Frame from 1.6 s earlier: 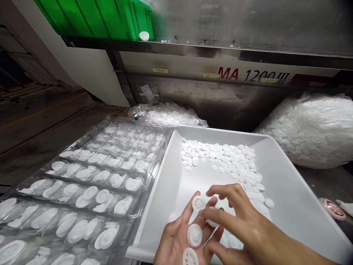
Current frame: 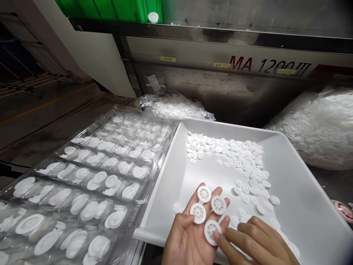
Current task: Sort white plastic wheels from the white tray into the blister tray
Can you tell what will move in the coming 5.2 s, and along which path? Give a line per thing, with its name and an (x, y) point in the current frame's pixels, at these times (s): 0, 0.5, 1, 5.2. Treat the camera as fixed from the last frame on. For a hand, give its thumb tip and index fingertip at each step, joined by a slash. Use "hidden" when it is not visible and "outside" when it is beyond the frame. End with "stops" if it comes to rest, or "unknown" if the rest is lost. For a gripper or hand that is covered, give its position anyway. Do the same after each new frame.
bunch of white plastic wheels: (208, 212) (213, 216) (212, 216) (218, 226)
left hand: (193, 210)/(202, 190) (199, 218)/(205, 191) (199, 212)/(206, 192) (192, 207)/(199, 188)

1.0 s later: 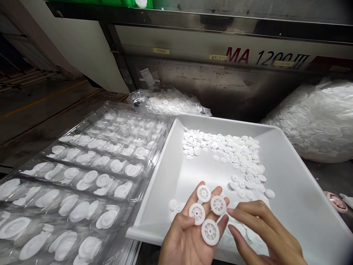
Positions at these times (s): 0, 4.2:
bunch of white plastic wheels: (207, 212) (213, 223)
left hand: (193, 210)/(201, 189) (185, 205)/(193, 186)
right hand: (237, 225)/(231, 216) (245, 189)/(216, 172)

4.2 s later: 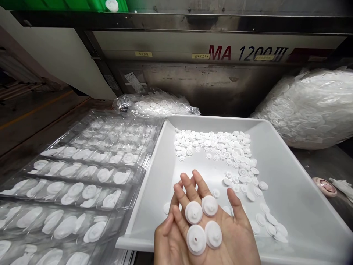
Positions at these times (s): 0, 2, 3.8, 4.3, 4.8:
bunch of white plastic wheels: (202, 224) (134, 134) (131, 146) stops
bunch of white plastic wheels: hidden (175, 220) (183, 230) (171, 228) (172, 228)
left hand: (171, 209)/(180, 188) (133, 121)/(136, 121) unknown
right hand: (230, 186)/(199, 172) (203, 234)/(183, 203) (189, 249)/(179, 239) (176, 237)/(156, 237) (182, 214)/(153, 214)

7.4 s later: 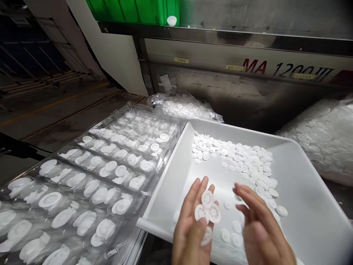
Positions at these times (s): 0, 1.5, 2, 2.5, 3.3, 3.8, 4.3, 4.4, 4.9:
bunch of white plastic wheels: (207, 213) (130, 137) (150, 125) hidden hidden hidden hidden hidden hidden
bunch of white plastic wheels: hidden hidden hidden hidden hidden hidden (252, 238) (260, 242) (263, 248)
left hand: (210, 213)/(205, 183) (132, 122)/(139, 126) (153, 119)/(154, 118) (158, 124)/(158, 123) (242, 210)/(236, 201) (211, 210)/(206, 203) (206, 218)/(205, 209) (222, 220)/(222, 216) (213, 212)/(213, 209)

